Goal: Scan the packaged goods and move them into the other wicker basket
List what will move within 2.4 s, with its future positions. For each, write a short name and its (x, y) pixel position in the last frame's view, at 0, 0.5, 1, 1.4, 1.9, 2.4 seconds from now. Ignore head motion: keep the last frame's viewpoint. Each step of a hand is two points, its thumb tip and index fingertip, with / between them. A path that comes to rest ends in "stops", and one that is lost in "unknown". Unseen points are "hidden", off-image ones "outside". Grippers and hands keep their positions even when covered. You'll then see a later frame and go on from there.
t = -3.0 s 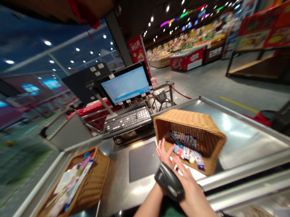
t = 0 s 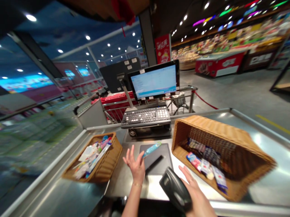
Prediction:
slim light-blue package: (151, 149) (144, 152) (138, 154) (135, 154) (131, 155) (129, 156)
left hand: (141, 157)/(144, 153) (133, 159)/(136, 157) (128, 162)/(130, 159) (124, 164)/(127, 161) (120, 165)/(123, 162) (118, 167)/(120, 163)
right hand: (177, 198)/(170, 179) (176, 198)/(170, 179) (174, 194)/(169, 177) (172, 195)/(169, 177) (167, 198)/(165, 178) (167, 199)/(164, 180)

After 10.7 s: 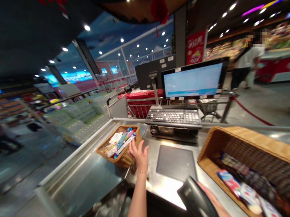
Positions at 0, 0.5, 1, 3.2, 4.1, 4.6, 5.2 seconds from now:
black handheld barcode scanner: hidden hidden hidden (212, 203) (219, 203) (217, 203) (212, 205)
small red and blue packet: (229, 182) (229, 182) (229, 182) (229, 182) (230, 181) (225, 191) (217, 183)
left hand: (146, 146)/(143, 142) (153, 145)/(151, 141) (163, 146)/(162, 142) (220, 174)/(222, 168) (226, 174)/(227, 171) (218, 183)/(218, 179) (208, 181)/(209, 172)

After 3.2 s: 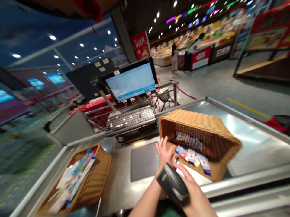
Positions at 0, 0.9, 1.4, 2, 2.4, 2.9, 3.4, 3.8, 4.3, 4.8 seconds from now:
black handheld barcode scanner: (173, 184) (175, 182) (172, 185) (169, 190) (167, 192) (167, 193) (167, 194) (165, 189) (162, 189) (161, 193)
small red and blue packet: (183, 153) (184, 153) (182, 164) (177, 160) (161, 156) (154, 151) (142, 147) (138, 148) (133, 151) (130, 153)
left hand: (175, 153)/(175, 148) (180, 149)/(180, 146) (177, 160)/(177, 156) (171, 162)/(170, 155) (156, 160)/(157, 156) (149, 157)/(151, 155) (138, 154)/(139, 151) (134, 155)/(135, 152) (129, 159)/(129, 156) (127, 160)/(127, 157)
right hand: (171, 185)/(168, 172) (177, 185)/(170, 171) (174, 188)/(168, 172) (172, 195)/(164, 176) (170, 199)/(161, 180) (168, 197)/(161, 180) (165, 198)/(160, 183) (172, 196)/(163, 178) (173, 195)/(161, 177) (173, 201)/(161, 182)

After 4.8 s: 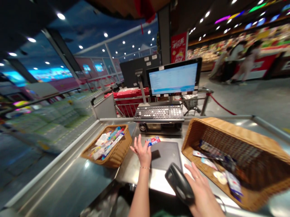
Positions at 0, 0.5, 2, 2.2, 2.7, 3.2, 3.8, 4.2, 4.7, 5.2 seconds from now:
small red and blue packet: (153, 140) (153, 140) (149, 140) (149, 140) (148, 140) (147, 140) (146, 141) (144, 140) (141, 141) (137, 140)
left hand: (149, 146)/(149, 143) (148, 146)/(149, 143) (144, 146)/(145, 143) (144, 145)/(145, 142) (143, 146)/(144, 143) (142, 146)/(143, 143) (141, 146)/(142, 143) (139, 146)/(140, 143) (136, 146)/(137, 143) (132, 146)/(133, 143)
right hand: (193, 196)/(181, 176) (177, 187)/(171, 172) (192, 199)/(178, 179) (191, 200)/(178, 179) (189, 200)/(178, 182) (188, 199)/(176, 178) (188, 199)/(175, 178) (186, 197)/(175, 179) (183, 195)/(175, 180) unknown

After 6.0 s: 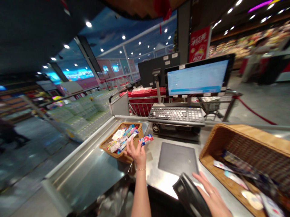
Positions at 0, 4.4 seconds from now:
small red and blue packet: (146, 140) (123, 137)
left hand: (142, 145)/(142, 142) (138, 137)/(135, 133)

